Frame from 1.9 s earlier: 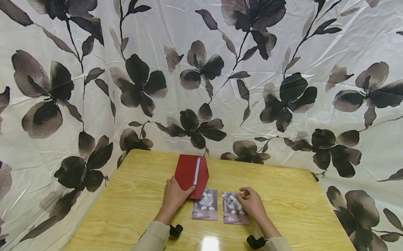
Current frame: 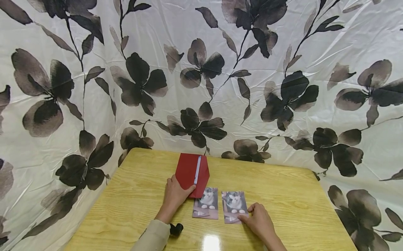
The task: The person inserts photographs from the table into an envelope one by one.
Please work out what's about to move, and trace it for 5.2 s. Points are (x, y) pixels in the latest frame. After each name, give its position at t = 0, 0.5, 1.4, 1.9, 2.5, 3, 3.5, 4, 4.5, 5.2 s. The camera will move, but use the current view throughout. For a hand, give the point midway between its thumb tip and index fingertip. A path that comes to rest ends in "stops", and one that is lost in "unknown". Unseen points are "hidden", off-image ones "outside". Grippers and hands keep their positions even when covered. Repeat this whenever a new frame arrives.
cat photograph: (235, 207) (235, 207) (235, 185) (227, 177) (218, 171) (209, 170) (205, 171) (203, 170) (201, 170) (199, 170)
right hand: (237, 213) (239, 208) (239, 190) (231, 181) (221, 175) (213, 175) (208, 175) (205, 174) (200, 174) (195, 174)

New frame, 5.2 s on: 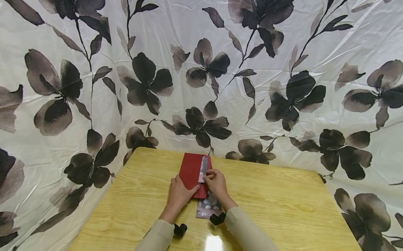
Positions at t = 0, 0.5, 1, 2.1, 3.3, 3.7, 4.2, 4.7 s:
right hand: (199, 174) (198, 174) (196, 174) (211, 176) (214, 205) (213, 208) (212, 208) (215, 204)

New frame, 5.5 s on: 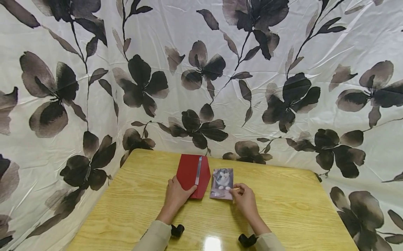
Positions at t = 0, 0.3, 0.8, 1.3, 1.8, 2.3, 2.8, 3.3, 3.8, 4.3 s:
cat photograph: (222, 184) (224, 175) (215, 171) (209, 171) (207, 171) (206, 171) (205, 171) (203, 171) stops
right hand: (225, 187) (226, 179) (218, 175) (212, 174) (209, 175) (208, 174) (205, 173) (200, 173) (197, 173) (195, 173)

